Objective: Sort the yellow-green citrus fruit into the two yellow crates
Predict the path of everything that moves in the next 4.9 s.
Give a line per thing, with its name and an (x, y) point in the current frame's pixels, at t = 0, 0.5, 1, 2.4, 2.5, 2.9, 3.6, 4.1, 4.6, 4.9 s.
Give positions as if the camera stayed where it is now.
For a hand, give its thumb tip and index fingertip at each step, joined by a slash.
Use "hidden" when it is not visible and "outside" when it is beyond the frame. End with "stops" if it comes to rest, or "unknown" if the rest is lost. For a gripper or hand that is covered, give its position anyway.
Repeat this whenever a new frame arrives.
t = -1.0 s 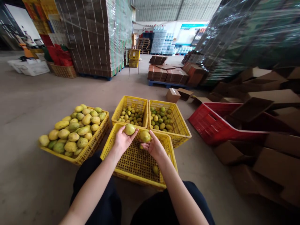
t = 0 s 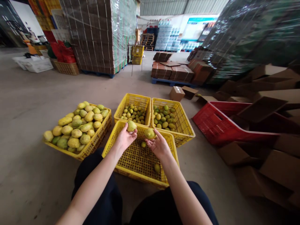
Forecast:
yellow-green citrus fruit: (131, 126) (133, 126) (134, 125) (135, 133) (135, 133) (132, 132) (133, 134) (133, 129) (130, 127) (131, 129)
yellow citrus fruit with green patch: (150, 133) (150, 134) (149, 134) (154, 139) (153, 138) (156, 137) (153, 139) (150, 133) (151, 134) (149, 133)
left hand: (128, 123)/(133, 123) (137, 124)/(133, 124) (141, 130)/(132, 120) (133, 125)/(139, 122) (134, 124)/(140, 119) (130, 124)/(132, 124) (131, 126)/(131, 126) (129, 126)/(132, 122) (123, 121)/(131, 120) (128, 124)/(133, 120)
right hand: (151, 129)/(149, 131) (151, 131)/(150, 132) (151, 132)/(149, 132) (153, 129)/(150, 130) (153, 128)/(149, 128) (156, 128)/(152, 127) (155, 129)/(155, 131) (154, 130)/(152, 123) (156, 130)/(153, 126) (153, 129)/(153, 126)

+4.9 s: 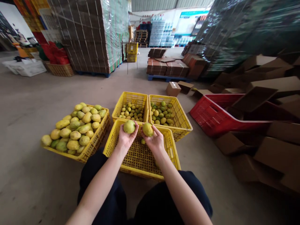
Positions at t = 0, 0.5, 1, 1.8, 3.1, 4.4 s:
yellow-green citrus fruit: (129, 127) (129, 129) (130, 132) (114, 129) hidden hidden
yellow citrus fruit with green patch: (148, 129) (150, 134) (153, 134) (137, 155) hidden hidden
left hand: (126, 123)/(131, 118) (124, 120)/(127, 121) (127, 123)/(128, 124) (112, 119)/(112, 120) unknown
right hand: (151, 126)/(151, 123) (153, 125)/(152, 124) (153, 126)/(153, 125) (136, 141)/(134, 142) (132, 175)/(133, 167) (148, 171)/(143, 169)

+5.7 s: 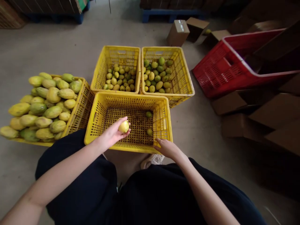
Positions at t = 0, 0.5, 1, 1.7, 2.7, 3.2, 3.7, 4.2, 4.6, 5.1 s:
small pale yellow citrus fruit: (124, 127) (116, 125) (116, 120) (119, 110) (118, 101) (119, 102) (123, 108) (125, 113) (123, 112) (122, 109)
spotted green citrus fruit: (150, 132) (144, 132) (138, 132) (138, 115) (141, 103) (138, 105) (137, 112) (142, 110) (139, 110) (137, 110)
left hand: (127, 118)/(126, 120) (121, 118)/(119, 119) (119, 111)/(118, 114) (110, 99)/(125, 106) (116, 95)/(120, 99) (111, 92)/(124, 102) (115, 98)/(135, 112) (118, 101)/(129, 122) (116, 102)/(127, 121) (122, 101)/(126, 112)

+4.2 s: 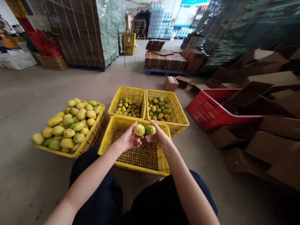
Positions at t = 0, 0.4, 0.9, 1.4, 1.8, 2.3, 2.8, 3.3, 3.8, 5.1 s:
small pale yellow citrus fruit: (139, 130) (137, 129) (138, 127) (138, 125) (138, 125) (139, 125) (138, 123) (139, 126) (139, 123) (140, 123)
spotted green citrus fruit: (150, 130) (148, 130) (147, 129) (149, 126) (149, 126) (149, 126) (149, 127) (150, 128) (151, 124) (150, 120)
left hand: (135, 121)/(143, 136) (132, 122)/(141, 136) (139, 121)/(140, 129) (144, 131)/(136, 122) (144, 130)/(137, 121) (141, 130)/(139, 121) (142, 126)/(137, 119) (136, 118)/(140, 129) (137, 119)/(141, 126) (141, 126)/(139, 118)
right hand: (149, 121)/(145, 131) (148, 122)/(142, 132) (143, 125)/(147, 126) (143, 128)/(152, 124) (144, 128)/(149, 123) (145, 129)/(147, 122) (147, 126)/(148, 120) (150, 120)/(147, 124) (151, 124)/(150, 121) (149, 124)/(152, 122)

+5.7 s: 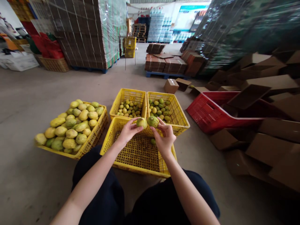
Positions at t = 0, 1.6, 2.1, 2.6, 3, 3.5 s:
small pale yellow citrus fruit: (142, 123) (140, 124) (141, 125) (139, 125) (138, 124) (132, 125)
spotted green citrus fruit: (153, 122) (149, 126) (151, 126) (149, 128) (149, 126) (151, 131)
left hand: (144, 128)/(141, 119) (140, 121)/(139, 124) (136, 123)/(139, 121) (144, 129)/(140, 122) (145, 129)/(138, 118) (131, 119)/(137, 120)
right hand: (151, 127)/(158, 128) (152, 122)/(149, 125) (155, 121)/(152, 121) (150, 123)/(145, 125) (145, 128)/(150, 121) (152, 123)/(147, 125)

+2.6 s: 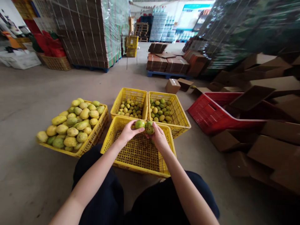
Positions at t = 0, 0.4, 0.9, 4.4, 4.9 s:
small pale yellow citrus fruit: (140, 125) (139, 123) (133, 125) hidden hidden
left hand: (145, 129)/(141, 121) (146, 129)/(139, 118) (132, 118)/(138, 120) (107, 138)/(104, 137) (108, 142)/(104, 141)
right hand: (152, 123)/(146, 124) (146, 127)/(151, 121) (153, 123)/(148, 125) (152, 162)/(153, 158) unknown

